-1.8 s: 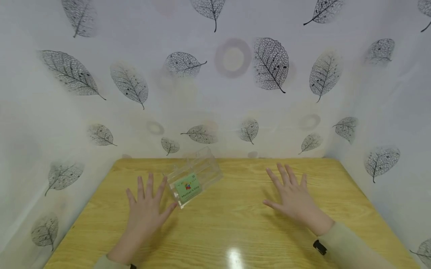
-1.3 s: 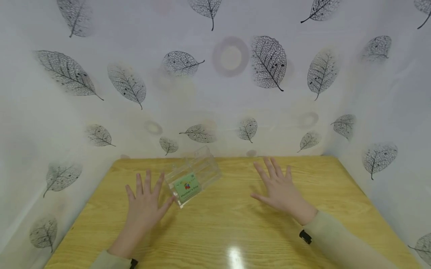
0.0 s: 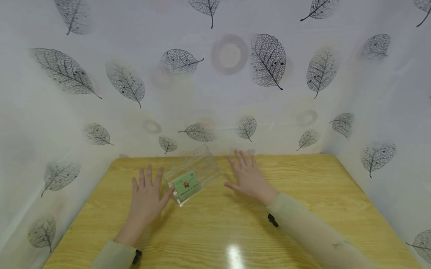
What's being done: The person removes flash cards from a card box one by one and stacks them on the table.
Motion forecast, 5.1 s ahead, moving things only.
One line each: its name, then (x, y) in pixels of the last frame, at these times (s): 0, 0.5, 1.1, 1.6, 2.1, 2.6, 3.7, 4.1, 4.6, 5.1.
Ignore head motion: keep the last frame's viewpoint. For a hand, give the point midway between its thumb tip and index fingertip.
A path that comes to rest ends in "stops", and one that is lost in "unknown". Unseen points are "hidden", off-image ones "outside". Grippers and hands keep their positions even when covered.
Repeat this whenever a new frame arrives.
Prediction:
clear plastic card box: (192, 174) (192, 174) (192, 174) (192, 175) (192, 175) (194, 174) (204, 177) (211, 177) (218, 180) (221, 182)
green Mother's Day flash card: (187, 185) (187, 185) (187, 185) (187, 186) (187, 186) (189, 185) (197, 188) (201, 188) (207, 190) (211, 192)
right hand: (226, 170) (218, 167) (211, 169) unknown

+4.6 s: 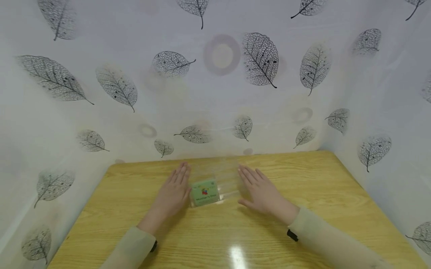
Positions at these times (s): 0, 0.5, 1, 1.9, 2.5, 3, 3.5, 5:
clear plastic card box: (215, 182) (219, 183) (219, 183) (219, 184) (223, 186) (226, 189) stops
green Mother's Day flash card: (205, 192) (209, 194) (210, 193) (211, 193) (216, 195) (219, 198) stops
left hand: (190, 177) (193, 178) (194, 178) (199, 180) (205, 182) (209, 183) (210, 184) (204, 184)
right hand: (238, 186) (242, 189) (234, 179) (228, 173) (235, 178) (239, 182) (241, 185) unknown

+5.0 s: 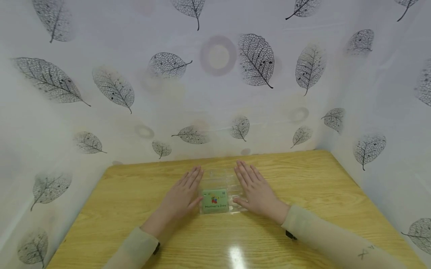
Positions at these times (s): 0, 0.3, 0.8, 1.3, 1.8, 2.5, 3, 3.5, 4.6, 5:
left hand: (202, 184) (200, 183) (199, 179) (199, 182) (201, 188) (203, 191) (203, 192) (203, 193) (201, 188) (201, 186)

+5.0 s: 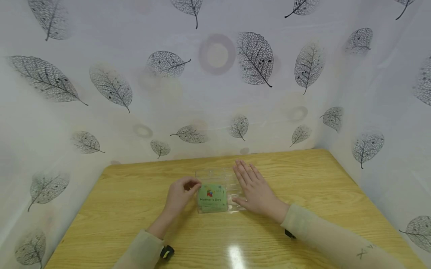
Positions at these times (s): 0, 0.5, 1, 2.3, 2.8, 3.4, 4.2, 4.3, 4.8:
green Mother's Day flash card: (211, 195) (206, 193) (201, 190) (185, 188) (182, 188) (180, 190) (178, 194) (178, 194) (178, 198)
left hand: (201, 185) (197, 182) (192, 179) (172, 177) (169, 178) (168, 180) (165, 186) (165, 186) (167, 190)

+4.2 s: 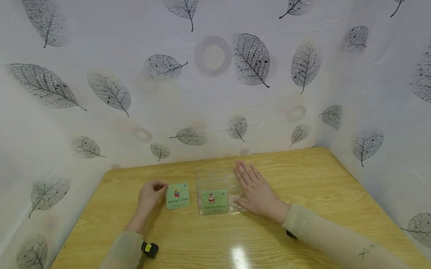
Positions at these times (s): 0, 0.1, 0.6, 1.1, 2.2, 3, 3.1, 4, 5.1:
green Mother's Day flash card: (178, 196) (178, 196) (178, 200) (180, 205) stops
left hand: (166, 188) (166, 188) (167, 192) (167, 192) (166, 188) (175, 187) (176, 187) (189, 191) (199, 195)

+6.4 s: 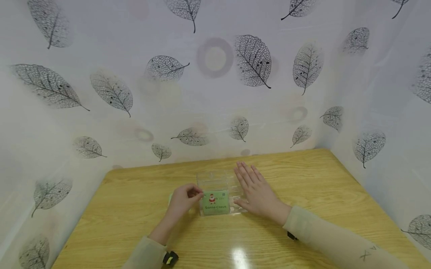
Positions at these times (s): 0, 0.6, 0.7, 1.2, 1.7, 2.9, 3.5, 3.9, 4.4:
green Santa Claus flash card: (216, 203) (214, 202) (214, 201) (213, 200) (212, 197) (207, 193) (201, 191) (197, 191) (192, 195)
left hand: (202, 195) (202, 195) (202, 195) (200, 192) (199, 190) (194, 184) (189, 183) (185, 183) (179, 185)

